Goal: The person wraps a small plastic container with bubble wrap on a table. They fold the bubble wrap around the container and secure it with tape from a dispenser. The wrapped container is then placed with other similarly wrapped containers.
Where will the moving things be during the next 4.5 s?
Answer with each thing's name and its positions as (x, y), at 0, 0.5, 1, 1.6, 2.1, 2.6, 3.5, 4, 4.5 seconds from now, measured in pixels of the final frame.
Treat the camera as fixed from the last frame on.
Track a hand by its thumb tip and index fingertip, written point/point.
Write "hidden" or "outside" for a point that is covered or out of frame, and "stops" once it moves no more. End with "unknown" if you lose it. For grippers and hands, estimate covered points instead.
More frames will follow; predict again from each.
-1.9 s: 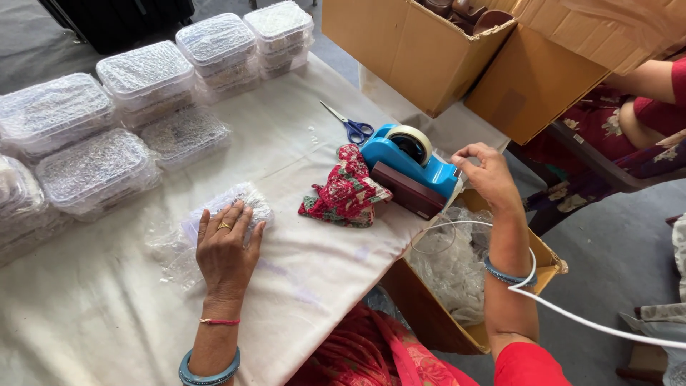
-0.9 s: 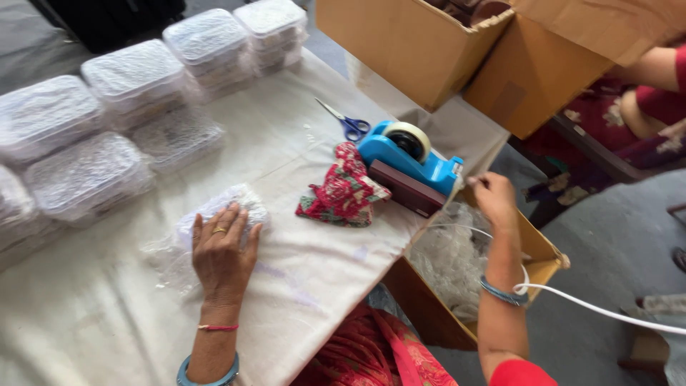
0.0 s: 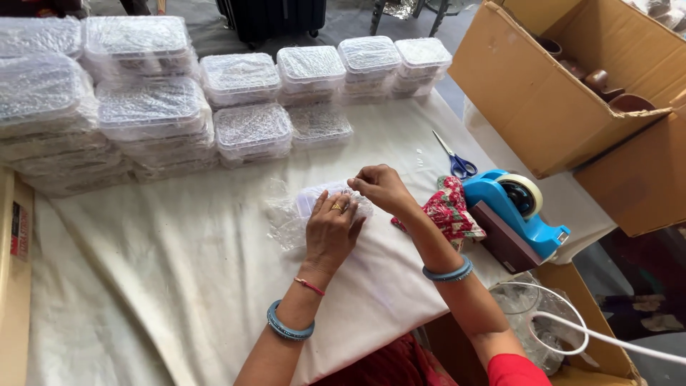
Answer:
right hand: (349, 180)/(355, 184) (353, 179)/(351, 178) (366, 187)/(355, 168) (358, 177)/(343, 166) (361, 200)/(352, 184) (359, 213)/(356, 191) (362, 187)/(370, 190) (360, 182)/(364, 189) (360, 188)/(366, 192)

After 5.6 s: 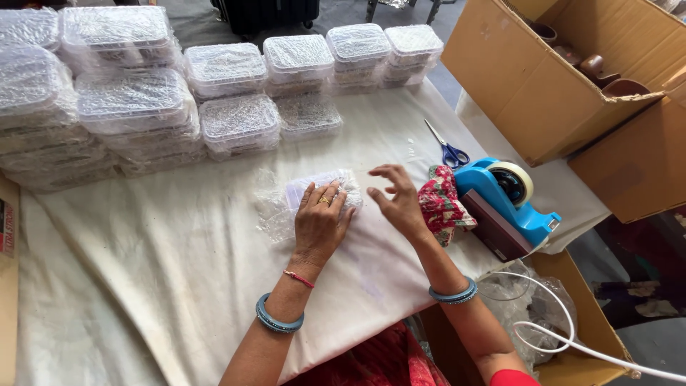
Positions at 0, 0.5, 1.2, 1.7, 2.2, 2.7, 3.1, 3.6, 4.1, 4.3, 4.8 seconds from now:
small plastic container in bubble wrap: (319, 197) (323, 200) (330, 205) (337, 202) (334, 207) (332, 205) (334, 204) (326, 207) (331, 203) stops
left hand: (352, 209)/(344, 192) (359, 214)/(338, 173) (316, 233)/(292, 215) (292, 220)/(279, 212) (283, 203)/(261, 196) (294, 185)/(284, 170) (291, 182)/(279, 169) (293, 177)/(281, 159) (284, 179)/(272, 157) (285, 179)/(271, 155) (295, 172)/(293, 178)
right hand: (369, 189)/(373, 174) (353, 193)/(352, 163) (353, 235)/(351, 176) (325, 156)/(321, 160) (311, 168)/(304, 152) (334, 148)/(326, 138) (337, 168)/(326, 165) (326, 197)/(309, 188) (325, 156)/(317, 143) (304, 157)/(295, 143) (307, 147)/(299, 140)

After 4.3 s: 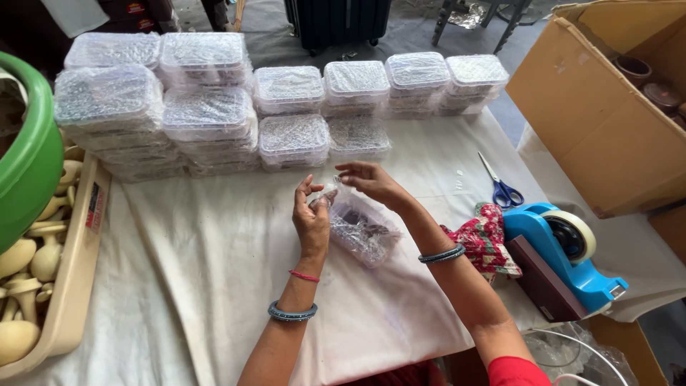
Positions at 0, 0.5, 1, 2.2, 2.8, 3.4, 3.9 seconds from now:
left hand: (322, 200)/(311, 176) (333, 194)/(330, 199) (325, 192)/(327, 193) (320, 187)/(324, 170) (326, 197)/(322, 168) (343, 217)/(344, 203) (341, 220)/(344, 207)
right hand: (342, 181)/(337, 166) (347, 172)/(340, 164) (363, 178)/(360, 172) (362, 219)/(349, 211) (346, 219)/(338, 195) (352, 221)/(350, 214) (392, 261)/(381, 202)

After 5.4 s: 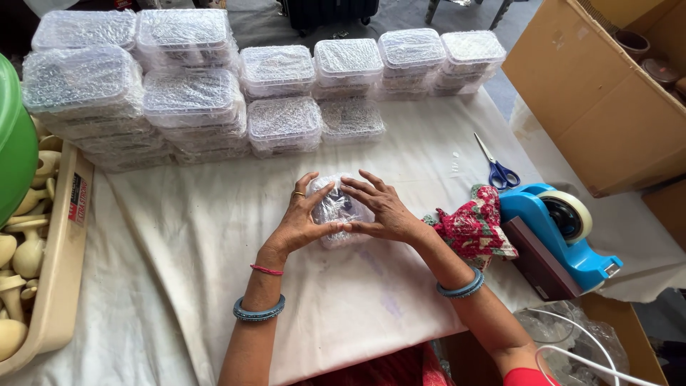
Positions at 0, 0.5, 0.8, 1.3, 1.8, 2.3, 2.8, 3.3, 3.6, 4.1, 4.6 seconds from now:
strip of clear tape: hidden hidden hidden hidden hidden (620, 270) (603, 272) (556, 281) (442, 261) (343, 197) (347, 189)
right hand: (346, 230)/(342, 188) (356, 225)/(356, 190) (463, 245)/(463, 227) (608, 243)/(607, 242) (600, 239)/(596, 240) (632, 279)/(624, 286) (610, 270)/(608, 274) (563, 286)/(571, 279) (449, 272)/(449, 263) (349, 205)/(339, 180) (353, 194)/(345, 171)

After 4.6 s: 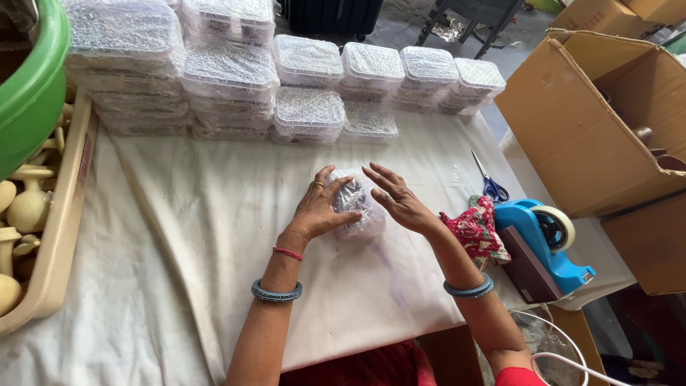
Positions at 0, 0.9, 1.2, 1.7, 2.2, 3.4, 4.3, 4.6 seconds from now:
right hand: (373, 192)/(364, 170) (360, 201)/(361, 174) (360, 207)/(361, 179) (379, 195)/(381, 182) (373, 190)/(374, 186) (370, 187)/(369, 182) (365, 201)/(356, 191) (374, 202)/(369, 196)

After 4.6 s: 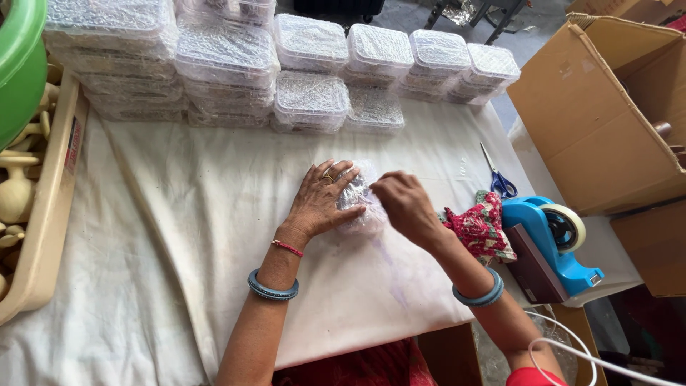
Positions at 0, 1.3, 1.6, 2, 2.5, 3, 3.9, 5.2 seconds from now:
strip of clear tape: hidden hidden hidden hidden hidden hidden (581, 284) (442, 243)
right hand: (378, 195)/(373, 189) (374, 209)/(383, 198) (386, 205)/(392, 193) (570, 243)/(577, 235) (589, 262)/(584, 260) (589, 259)/(585, 264) (589, 286)/(585, 286) (444, 252)/(449, 245)

